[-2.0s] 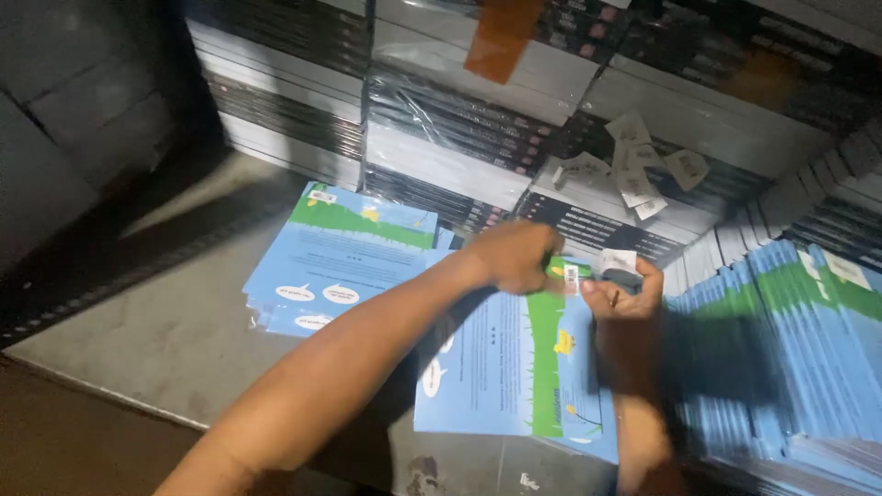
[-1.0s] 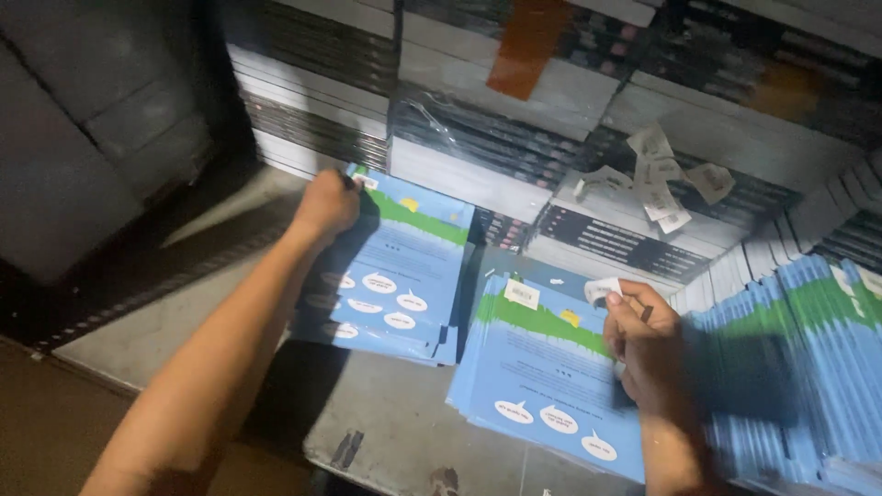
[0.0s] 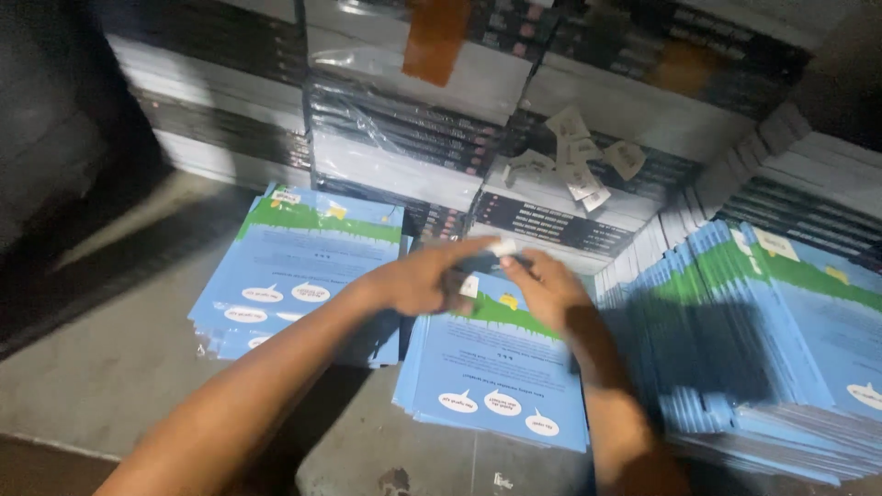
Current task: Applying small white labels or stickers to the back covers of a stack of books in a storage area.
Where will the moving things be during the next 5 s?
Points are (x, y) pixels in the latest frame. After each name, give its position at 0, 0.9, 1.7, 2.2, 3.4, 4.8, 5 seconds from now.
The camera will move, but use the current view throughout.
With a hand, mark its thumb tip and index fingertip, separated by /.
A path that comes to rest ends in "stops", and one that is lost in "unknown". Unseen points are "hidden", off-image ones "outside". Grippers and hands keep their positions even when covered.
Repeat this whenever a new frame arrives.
blue book with green grass stripe: (503, 354) (514, 328) stops
small white barcode sticker: (503, 248) (468, 227) (467, 221) (465, 221) (467, 222) stops
left hand: (472, 312)/(505, 238) (434, 319)/(466, 215) (435, 322)/(463, 211) (434, 314)/(460, 208) (437, 315)/(462, 211) (440, 316)/(465, 215) (437, 314)/(466, 218)
right hand: (489, 258)/(513, 259) (463, 274)/(457, 269) (458, 277)/(451, 273) (459, 278)/(450, 275) (449, 281)/(451, 284) (452, 294)/(453, 299) (461, 282)/(465, 281)

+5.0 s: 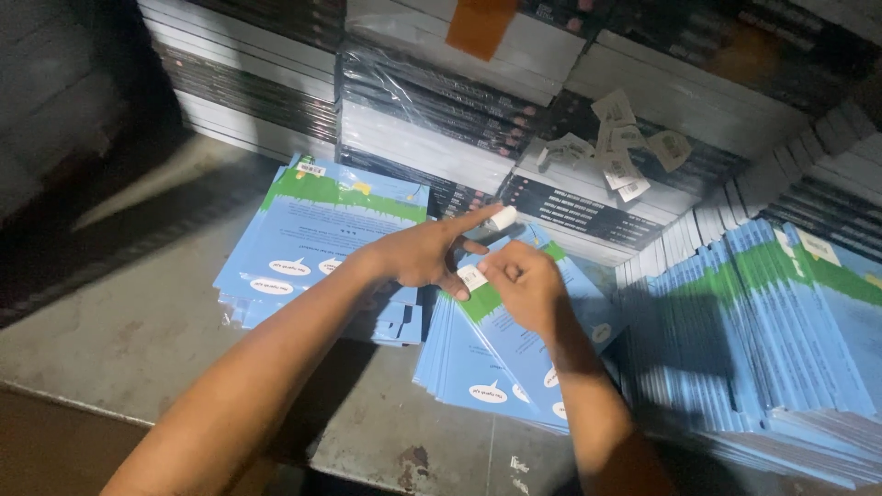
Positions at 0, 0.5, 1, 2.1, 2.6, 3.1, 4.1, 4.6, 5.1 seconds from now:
small white barcode sticker: (503, 216) (505, 222) (567, 147) hidden hidden hidden hidden hidden hidden
left hand: (464, 302)/(498, 207) (469, 299)/(501, 219) (470, 301)/(494, 220) (479, 280)/(485, 274) (470, 278)/(476, 279) (469, 284)/(481, 281) (473, 286)/(479, 277) (465, 281)/(476, 272) (468, 291)/(471, 281)
right hand: (485, 270)/(489, 270) (515, 233)/(513, 228) (564, 150)/(580, 148) (487, 252)/(496, 251) stops

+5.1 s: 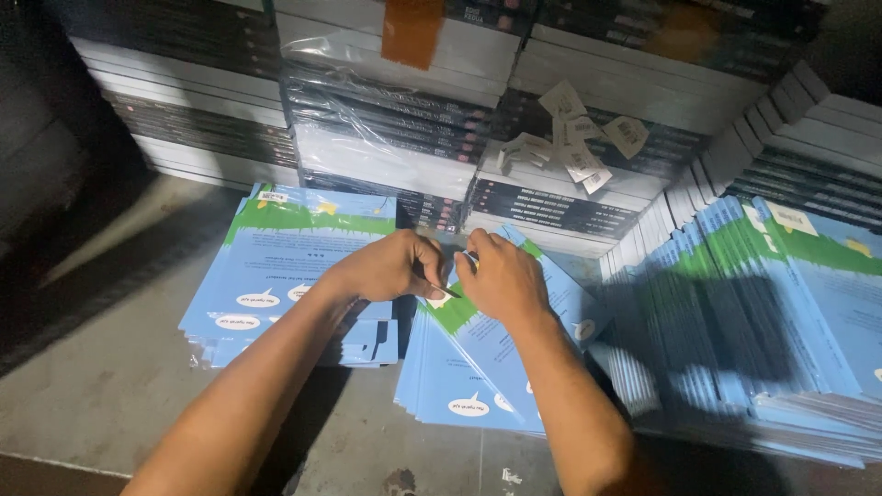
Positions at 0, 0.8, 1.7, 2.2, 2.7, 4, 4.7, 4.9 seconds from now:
blue book with green grass stripe: (511, 320) (511, 320) (514, 326) (514, 324) (524, 295) (546, 239) stops
small white barcode sticker: (438, 298) (435, 301) (436, 292) (443, 298) (483, 219) (505, 183) (500, 180) (497, 180)
left hand: (443, 301)/(446, 291) (445, 306)/(441, 298) (435, 316)/(456, 267) (439, 325)/(454, 280) (482, 249)/(476, 217) (492, 194)/(491, 165) (487, 195)/(474, 139) (491, 196)/(480, 145)
right hand: (462, 258)/(474, 256) (459, 258)/(473, 257) (433, 306)/(450, 289) (446, 305)/(445, 307) (488, 219)/(485, 217) (488, 185)/(510, 171) (494, 188)/(501, 174) (504, 185)/(511, 162)

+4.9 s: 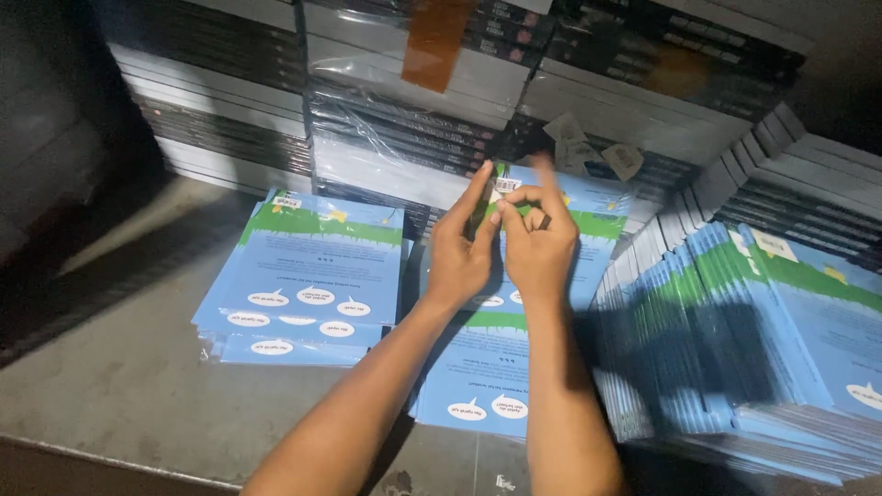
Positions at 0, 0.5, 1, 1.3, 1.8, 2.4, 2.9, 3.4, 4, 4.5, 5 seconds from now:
blue book with green grass stripe: (551, 245) (548, 244) (551, 245) (554, 248) (554, 246) (552, 246) (514, 249) (333, 266) (325, 267) stops
blue book with green grass stripe: (509, 357) (509, 357) (509, 357) (509, 357) (509, 357) (509, 357) (509, 357) (509, 357) (509, 357) (516, 328) (519, 316)
small white barcode sticker: (504, 194) (501, 196) (499, 201) (498, 204) (498, 205) (498, 208) (570, 197) (558, 192) hidden hidden hidden
small white barcode sticker: hidden hidden hidden hidden hidden hidden hidden (454, 294) (470, 272) (484, 254) (486, 244)
left hand: (498, 208)/(490, 161) (497, 212)/(497, 173) (498, 211)/(500, 182) (497, 212)/(500, 184) (493, 213)/(498, 186) (493, 212)/(500, 186) (459, 188)/(460, 164) (270, 203)/(279, 186) (477, 334)/(459, 291) (495, 258)/(483, 236) (497, 243)/(497, 225)
right hand: (510, 199)/(518, 178) (508, 207)/(497, 198) (508, 207)/(498, 202) (508, 209)/(498, 204) (509, 214)/(499, 209) (508, 215)/(500, 213) (567, 201)/(572, 186) (556, 191)/(562, 182) (565, 188)/(576, 199) (530, 231)/(515, 241) (523, 240)/(513, 229)

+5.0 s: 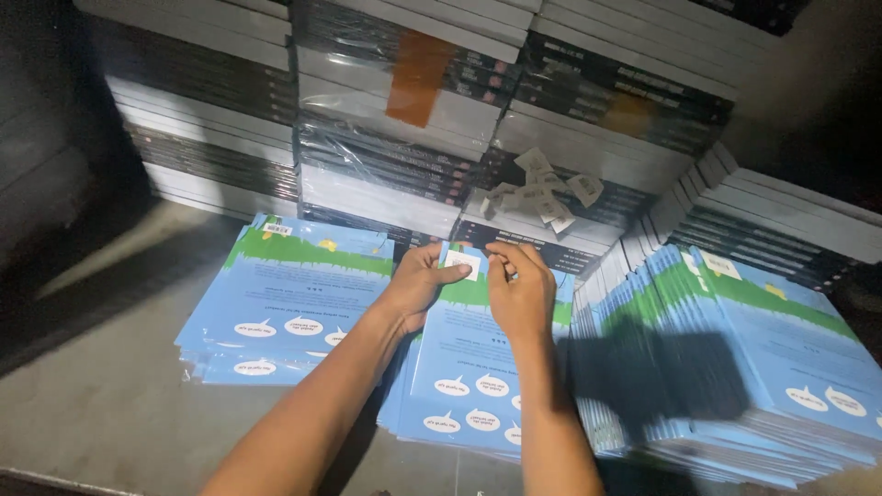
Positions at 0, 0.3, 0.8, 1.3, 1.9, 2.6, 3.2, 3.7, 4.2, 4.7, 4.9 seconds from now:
blue book with green grass stripe: (493, 331) (500, 330) (501, 330) (502, 327) (506, 324) (503, 321) (502, 322) (503, 322) (502, 323) (500, 314) (501, 313)
small white barcode sticker: (463, 265) (470, 263) (469, 266) (471, 261) (472, 259) (468, 259) (467, 259) (467, 260) (466, 261) (469, 253) (476, 251)
left hand: (474, 263)/(473, 247) (481, 262)/(482, 252) (478, 263)/(481, 252) (483, 278)/(483, 249) (478, 278)/(480, 246) (485, 276)/(486, 245) (493, 273)/(493, 247) (491, 271)/(493, 249) (492, 273)/(491, 254) (479, 268)/(473, 227) (479, 265)/(477, 228)
right hand: (497, 261)/(488, 250) (499, 261)/(492, 253) (501, 261)/(490, 253) (495, 257)/(494, 257) (481, 260)/(493, 251) (478, 257)/(478, 251) (476, 253)/(474, 251) (473, 252)/(473, 250) (473, 256)/(468, 252) (508, 251)/(521, 242) (511, 248)/(528, 244)

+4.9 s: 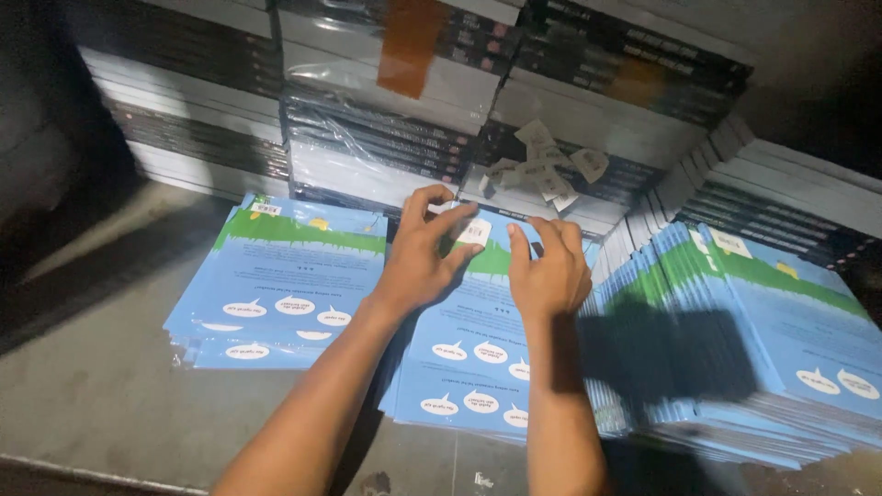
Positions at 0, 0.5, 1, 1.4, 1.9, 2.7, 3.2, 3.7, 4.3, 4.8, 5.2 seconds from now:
blue book with green grass stripe: (499, 296) (497, 299) (496, 300) (496, 302) (496, 303) (498, 299) (498, 296) (499, 290) (501, 290) (376, 263) (310, 277)
small white barcode sticker: (473, 231) (476, 234) (475, 235) (477, 241) (473, 239) (463, 233) (465, 233) (461, 231) (471, 243) (520, 229) (528, 176)
left hand: (476, 247)/(474, 207) (462, 227)/(464, 234) (473, 234)/(476, 194) (473, 232)/(475, 236) (468, 235)/(477, 221) (470, 258)/(476, 199) (477, 253)/(475, 198) (474, 248)/(469, 194) (465, 248)/(462, 213) (338, 194)/(348, 194) (237, 223)/(234, 224)
right hand: (510, 228)/(528, 224) (511, 226)/(530, 225) (509, 227)/(528, 225) (491, 234)/(487, 220) (482, 239)/(482, 237) (480, 242)/(490, 217) (484, 235)/(483, 239) (472, 239)/(476, 237) (482, 239)/(491, 241) (526, 218)/(536, 209) (512, 170)/(535, 158)

